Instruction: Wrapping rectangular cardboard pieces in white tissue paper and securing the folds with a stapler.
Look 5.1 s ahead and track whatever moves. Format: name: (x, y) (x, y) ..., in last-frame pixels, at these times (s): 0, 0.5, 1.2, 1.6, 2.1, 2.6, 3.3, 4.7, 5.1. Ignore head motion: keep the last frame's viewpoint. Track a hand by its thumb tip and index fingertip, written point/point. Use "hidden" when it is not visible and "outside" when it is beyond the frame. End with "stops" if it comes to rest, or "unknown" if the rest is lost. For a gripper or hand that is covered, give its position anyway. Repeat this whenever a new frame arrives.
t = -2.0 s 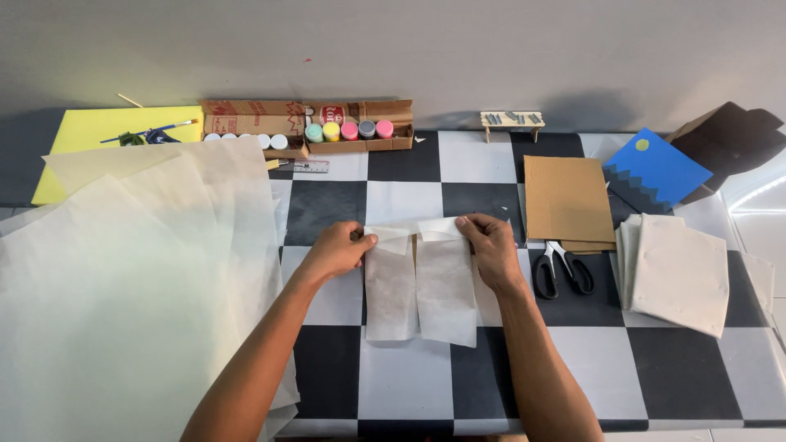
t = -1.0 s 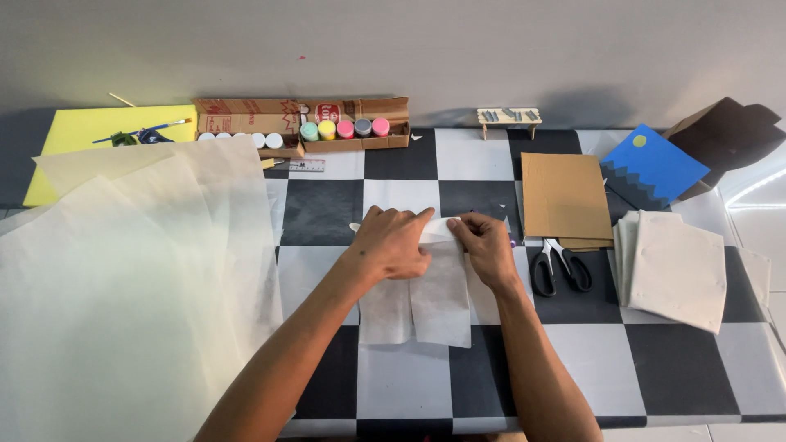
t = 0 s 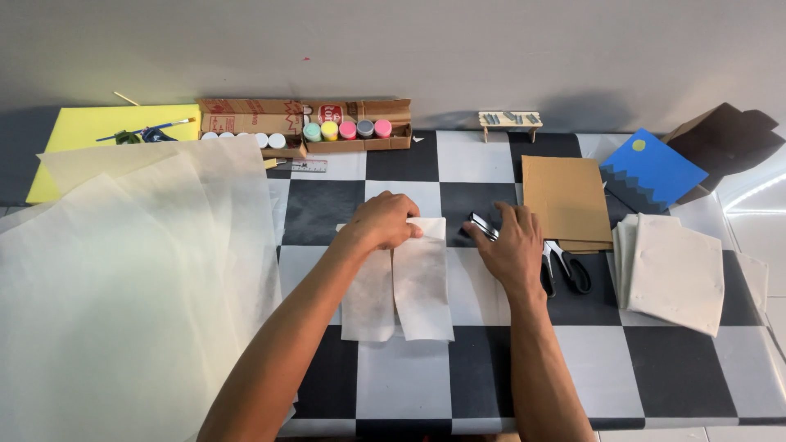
cardboard piece wrapped in white tissue paper: (398, 277) (392, 277) (393, 280) (390, 276) (391, 276) (389, 278) (392, 287) (424, 274) (425, 275)
small purple stapler: (485, 228) (465, 225) (463, 226) (456, 235) (455, 246) (454, 247) (476, 227) (486, 237) (486, 237)
left hand: (416, 234)/(414, 230) (416, 238)/(413, 236) (427, 241)/(419, 230) (430, 239)/(422, 230) (436, 241)/(420, 240) (429, 241)/(418, 237) (365, 210)/(378, 182) (379, 236)/(377, 222) (379, 233)/(374, 226)
right hand: (467, 226)/(499, 207) (462, 223)/(454, 233) (437, 238)/(446, 219) (450, 214)/(453, 252) (438, 235)/(447, 258) (438, 235)/(444, 255) (456, 232)/(480, 216) (395, 275)/(384, 262) (402, 273)/(395, 255)

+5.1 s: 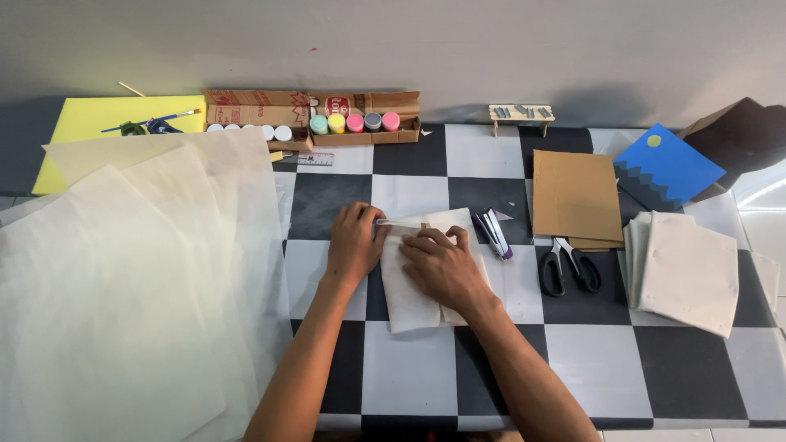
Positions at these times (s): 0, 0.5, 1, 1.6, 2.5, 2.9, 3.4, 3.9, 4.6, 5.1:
cardboard piece wrapped in white tissue paper: (432, 270) (435, 270) (434, 269) (436, 269) (433, 269) (432, 270) (437, 265) (435, 260) (400, 244) (370, 260)
small purple stapler: (494, 235) (494, 235) (494, 235) (494, 235) (494, 235) (494, 235) (494, 235) (491, 226) (488, 215) (444, 213)
left hand: (386, 227)/(381, 220) (388, 229)/(383, 224) (382, 224)/(387, 222) (386, 243)/(389, 230) (387, 243)/(381, 239) (386, 242)/(377, 241) (393, 216)/(387, 223) (387, 211)/(391, 214) (363, 188)/(365, 187) (406, 210)/(411, 214)
right hand: (409, 268)/(402, 249) (409, 267)/(396, 237) (396, 269)/(403, 229) (395, 264)/(408, 237) (417, 216)/(420, 211) (411, 223)/(415, 222) (423, 216)/(429, 214) (428, 209)/(433, 204) (475, 211)/(486, 201) (438, 220)/(427, 209)

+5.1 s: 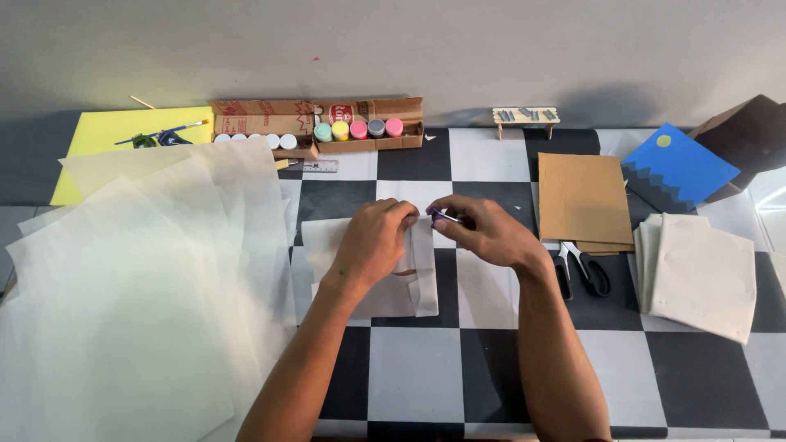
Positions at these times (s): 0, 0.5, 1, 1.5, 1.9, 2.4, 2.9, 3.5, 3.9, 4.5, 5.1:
cardboard piece wrapped in white tissue paper: (373, 266) (369, 265) (374, 263) (373, 268) (375, 271) (380, 265) (376, 257) (393, 221) (405, 158) (380, 162) (383, 167)
small purple stapler: (447, 219) (446, 224) (444, 225) (438, 224) (435, 226) (439, 221) (452, 213) (458, 198) (487, 180) (463, 189) (454, 223)
left hand: (410, 216)/(415, 220) (408, 220)/(410, 229) (416, 222)/(418, 236) (428, 220)/(431, 212) (443, 247)/(419, 220) (439, 241)/(420, 220) (420, 229)/(402, 210) (412, 180)/(393, 141) (419, 212)/(388, 211) (417, 201)/(370, 189) (407, 209)/(373, 193)
right hand: (441, 225)/(431, 214) (431, 234)/(428, 226) (426, 236)/(424, 234) (423, 235)/(422, 227) (427, 235)/(423, 226) (433, 229)/(429, 220) (437, 238)/(430, 216) (437, 216)/(439, 204) (453, 186)/(465, 178) (435, 199)/(441, 194) (443, 198)/(437, 225)

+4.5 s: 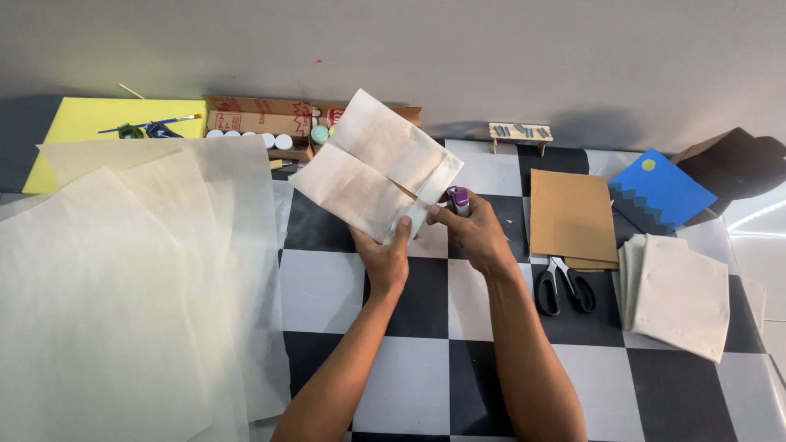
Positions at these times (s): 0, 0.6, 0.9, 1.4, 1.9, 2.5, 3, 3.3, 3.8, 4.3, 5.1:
cardboard piece wrapped in white tissue paper: (377, 168) (380, 174) (381, 175) (394, 176) (392, 174) (385, 173) (406, 169) (428, 180) (435, 205) (440, 218) (440, 255)
small purple stapler: (459, 200) (448, 233) (448, 236) (445, 240) (443, 233) (452, 230) (492, 221) (499, 243) hidden hidden hidden
left hand: (413, 209)/(365, 195) (403, 217)/(369, 199) (409, 217)/(366, 197) (423, 223)/(380, 197) (413, 222)/(375, 200) (403, 219)/(370, 194) (409, 219)/(373, 188) (430, 228)/(401, 195) (420, 223)/(407, 213) (420, 221)/(410, 214) (419, 220)/(408, 233)
right hand: (430, 208)/(436, 204) (438, 207)/(430, 235) (435, 208)/(431, 237) (423, 209)/(430, 250) (425, 210)/(434, 240) (436, 208)/(436, 235) (470, 228)/(497, 220) (523, 182)/(509, 176) (454, 231)/(465, 220) (455, 232)/(468, 224) (461, 217)/(463, 226)

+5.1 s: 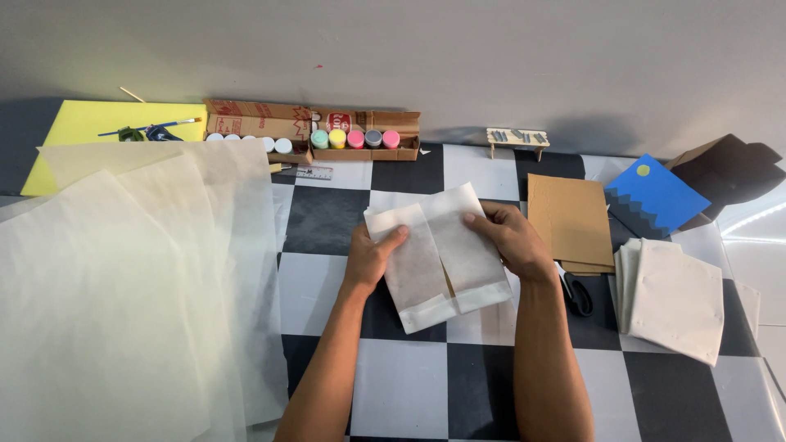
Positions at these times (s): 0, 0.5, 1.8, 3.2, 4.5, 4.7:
left hand: (418, 223)/(407, 235) (412, 229)/(406, 224) (417, 223)/(424, 220) (434, 214)/(445, 212) (435, 226)/(430, 221) (434, 227)/(430, 221)
right hand: (460, 220)/(461, 229) (458, 221)/(455, 218) (446, 213)/(440, 209) (459, 217)/(456, 208) (461, 209)/(453, 215) (458, 215)/(453, 214)

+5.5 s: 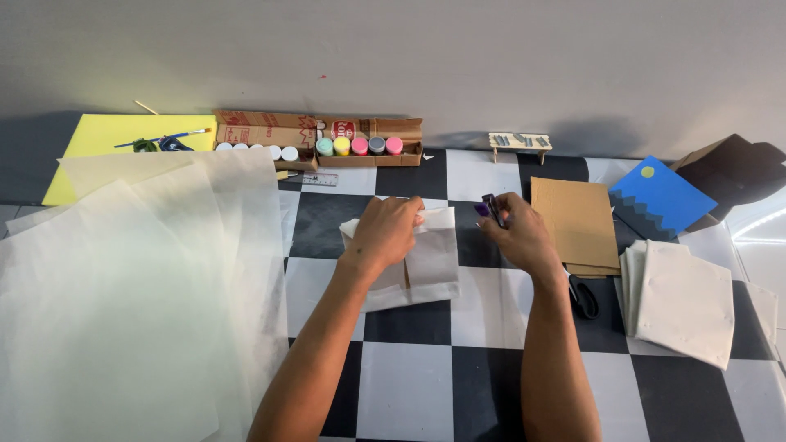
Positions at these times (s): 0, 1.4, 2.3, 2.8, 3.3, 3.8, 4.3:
cardboard piece wrapped in white tissue paper: (404, 257) (405, 243) (402, 241) (397, 236) (418, 220) (403, 210) (421, 208)
small purple stapler: (491, 210) (470, 225) (463, 226) (503, 216) (488, 232) (492, 239) (496, 248)
left hand: (414, 219)/(414, 222) (422, 224)/(432, 226) (417, 221)/(435, 214) (412, 205)/(415, 204) (396, 183)/(397, 181) (364, 200)/(363, 203) (379, 208)/(387, 203)
right hand: (481, 223)/(492, 207) (454, 232)/(456, 218) (449, 231)/(449, 218) (486, 219)/(492, 209) (479, 243)/(492, 223) (433, 247)/(434, 240) (418, 250)/(417, 210)

